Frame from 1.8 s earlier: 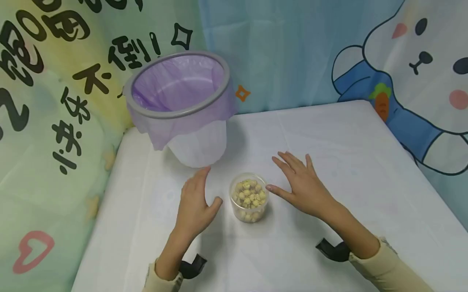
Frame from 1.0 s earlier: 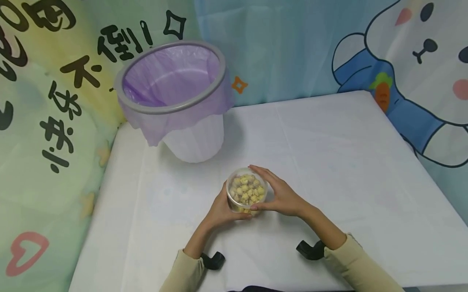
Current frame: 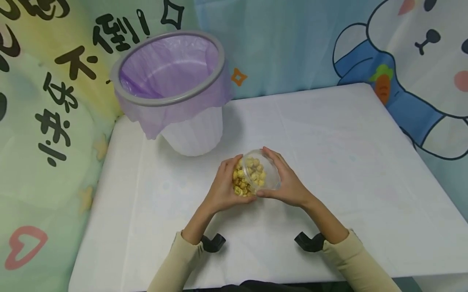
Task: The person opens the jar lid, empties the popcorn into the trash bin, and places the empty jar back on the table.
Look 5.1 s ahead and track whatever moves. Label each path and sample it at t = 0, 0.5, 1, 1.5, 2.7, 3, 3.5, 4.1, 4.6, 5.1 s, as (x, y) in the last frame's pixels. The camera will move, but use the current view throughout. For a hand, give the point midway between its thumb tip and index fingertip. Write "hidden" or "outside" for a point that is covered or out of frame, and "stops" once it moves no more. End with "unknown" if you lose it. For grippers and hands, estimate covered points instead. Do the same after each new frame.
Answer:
clear round jar lid: (260, 171) (260, 170) (266, 170) (268, 172) stops

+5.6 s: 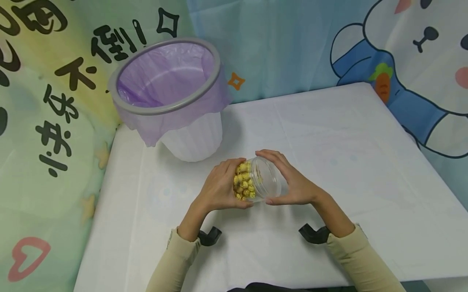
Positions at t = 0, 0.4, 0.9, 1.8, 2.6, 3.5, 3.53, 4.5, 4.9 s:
clear round jar lid: (268, 177) (268, 178) (270, 179) (313, 160) stops
left hand: (263, 179) (263, 180) (261, 180) (259, 179) (258, 180) (256, 180) (256, 180) (256, 182) (254, 183)
right hand: (275, 175) (276, 178) (278, 178) (318, 151) (321, 156) (314, 137) (312, 134) (237, 86) (231, 90)

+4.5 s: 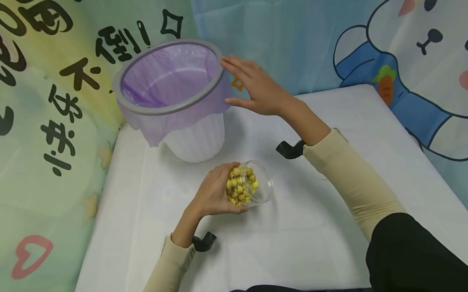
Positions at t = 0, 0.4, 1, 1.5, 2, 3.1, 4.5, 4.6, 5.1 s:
clear plastic jar: (249, 184) (246, 184) (235, 178) (186, 140) (148, 109) (133, 51) (152, 67) (154, 66) (152, 62)
yellow popcorn: (241, 185) (239, 186) (228, 179) (178, 143) (140, 114) (123, 56) (153, 66) (160, 68) (151, 67)
left hand: (258, 183) (256, 184) (245, 177) (199, 145) (166, 116) (151, 61) (166, 68) (166, 67) (167, 54)
right hand: (240, 87) (234, 91) (234, 92) (232, 88) stops

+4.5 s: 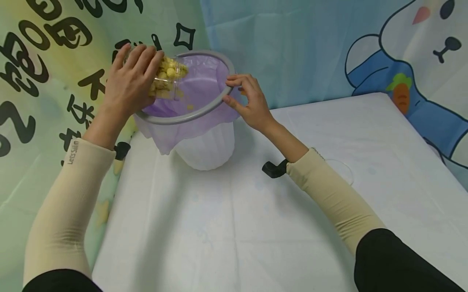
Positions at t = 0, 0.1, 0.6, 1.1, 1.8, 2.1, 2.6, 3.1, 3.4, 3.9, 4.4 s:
clear plastic jar: (165, 77) (167, 76) (165, 73) (168, 70) (170, 77) (176, 58) (170, 86) (211, 161) (224, 176) (239, 190) (246, 199)
left hand: (178, 78) (179, 77) (180, 65) (179, 57) (182, 75) (189, 72) (192, 103) (230, 165) (243, 179) (255, 192) (262, 199)

